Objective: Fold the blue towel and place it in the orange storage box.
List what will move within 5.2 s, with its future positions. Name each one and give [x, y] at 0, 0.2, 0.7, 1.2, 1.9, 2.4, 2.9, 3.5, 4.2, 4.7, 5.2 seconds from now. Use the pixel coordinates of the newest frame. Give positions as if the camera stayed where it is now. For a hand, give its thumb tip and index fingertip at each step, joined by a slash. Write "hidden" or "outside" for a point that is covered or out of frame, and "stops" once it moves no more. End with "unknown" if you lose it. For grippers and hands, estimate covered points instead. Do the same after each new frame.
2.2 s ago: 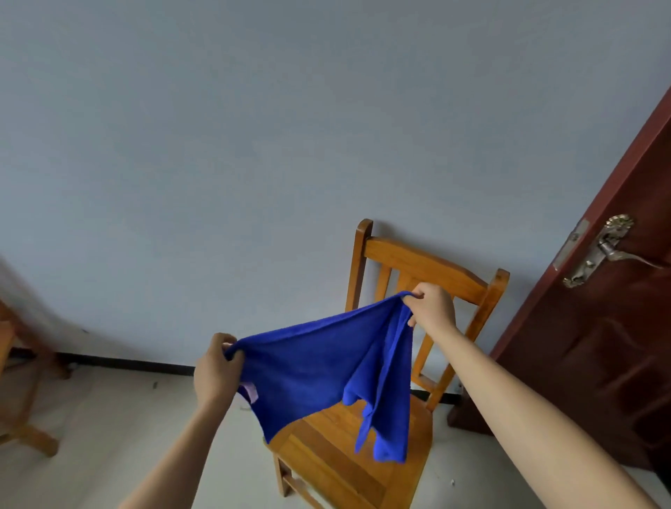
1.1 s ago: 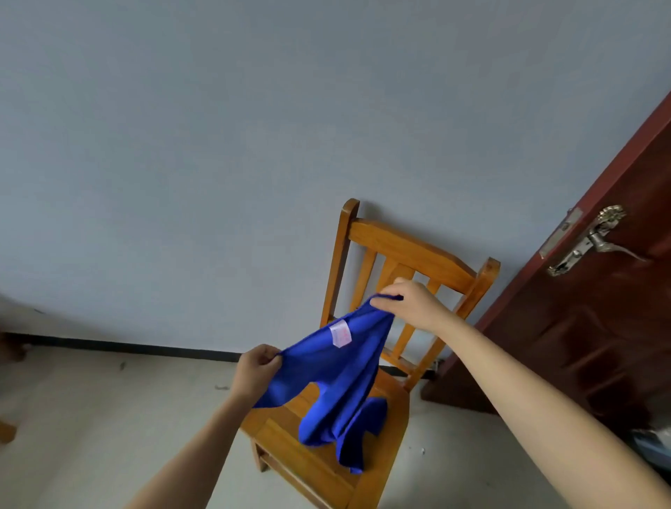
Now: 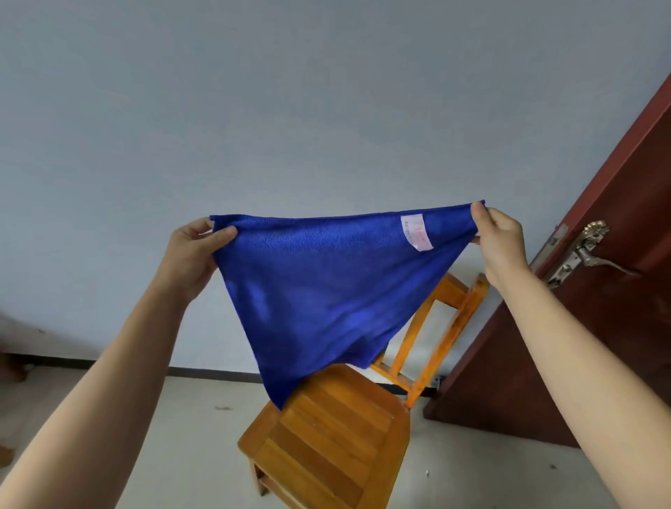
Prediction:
blue towel with a pink tag: [327, 289] [324, 321] [340, 436] [336, 451] [321, 427] [320, 432] [321, 433] [328, 429] [340, 376] [349, 411] [334, 435]
left hand: [236, 231]/[245, 230] [238, 275]/[242, 280] [248, 432]/[260, 435] [259, 476]/[264, 484] [255, 390]/[258, 396] [264, 396]/[267, 394] [259, 402]/[262, 394] [263, 399]/[270, 393] [272, 382]/[261, 381] [267, 381]/[264, 378] [260, 400]/[265, 393]
right hand: [473, 203]/[461, 224] [466, 245]/[467, 270] [431, 389]/[427, 399] [417, 434]/[422, 453] [364, 370]/[364, 383] [355, 367]/[357, 374] [360, 381]/[358, 377] [389, 393]/[385, 388] [413, 349]/[410, 348] [413, 355]/[410, 357] [389, 381]/[385, 381]

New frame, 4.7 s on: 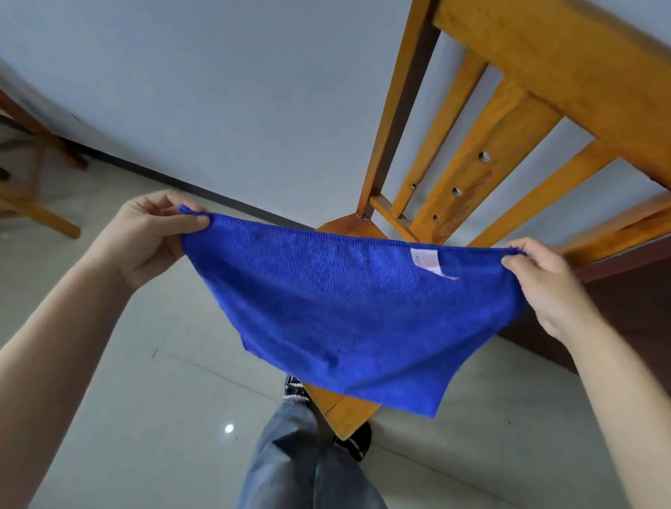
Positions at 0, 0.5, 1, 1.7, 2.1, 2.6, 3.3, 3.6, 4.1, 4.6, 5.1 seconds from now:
blue towel with a pink tag: [351, 313] [340, 318] [340, 339] [340, 356] [363, 341] [380, 341] [336, 322] [333, 327] [334, 336] [334, 327] [378, 339]
left hand: [219, 228]/[201, 221] [258, 250]/[269, 244] [245, 364]/[251, 362] [280, 365]/[282, 367] [283, 350]/[276, 338] [312, 354]/[324, 326] [304, 275]/[316, 288] [309, 299]/[302, 281] [308, 398]/[324, 345] [319, 346]/[325, 338] [342, 363]/[362, 342]
right hand: [500, 255]/[495, 258] [439, 277]/[433, 275] [427, 399]/[414, 378] [404, 394]/[404, 395] [437, 369]/[440, 371] [441, 369]/[445, 374] [309, 334]/[312, 335] [313, 351]/[318, 345] [344, 409]/[344, 368] [345, 377]/[346, 357] [408, 392]/[406, 355]

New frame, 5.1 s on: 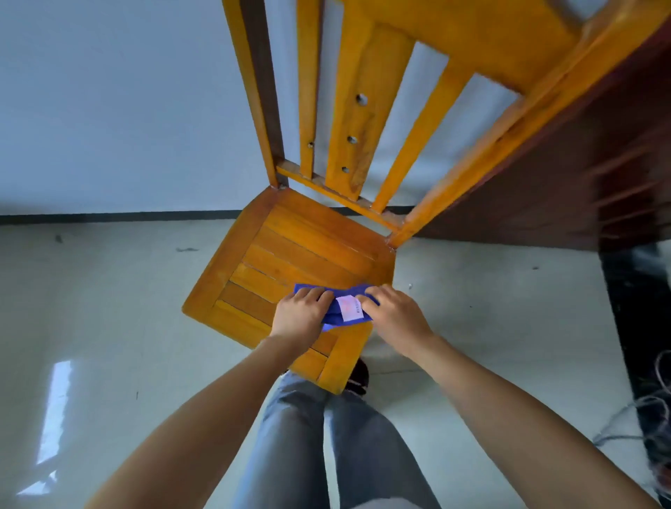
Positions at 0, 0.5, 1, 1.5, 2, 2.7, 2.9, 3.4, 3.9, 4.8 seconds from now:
blue towel with a pink tag: [335, 305] [493, 239] outside [330, 15] outside hidden hidden hidden hidden hidden
left hand: [311, 340]/[322, 314] [418, 259]/[455, 224] [661, 6]/outside [239, 71]/outside unknown
right hand: [378, 339]/[365, 309] [561, 284]/[560, 228] outside unknown

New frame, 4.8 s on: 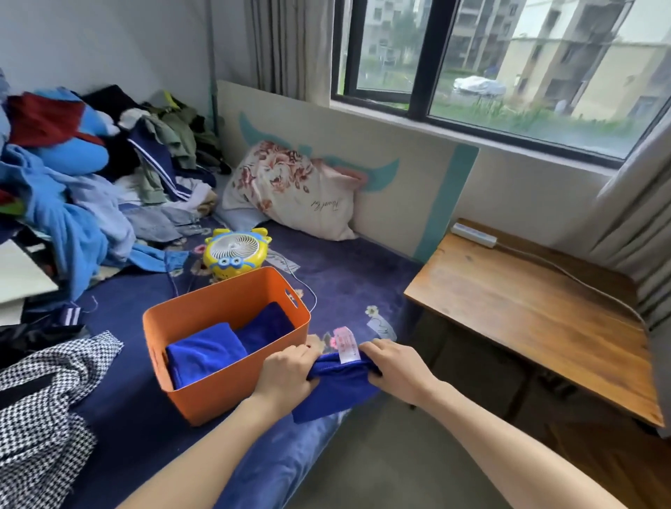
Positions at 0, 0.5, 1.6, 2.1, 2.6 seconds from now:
blue towel with a pink tag: [335, 385] [345, 359] [249, 277] [274, 335] [267, 325]
left hand: [311, 385]/[318, 368] [328, 365]/[323, 359] [253, 309]/[245, 290] [268, 352]/[263, 356] [258, 344]/[256, 341]
right hand: [372, 372]/[367, 362] [359, 329]/[347, 321] [280, 269]/[273, 271] [282, 332]/[278, 333] [286, 332]/[285, 336]

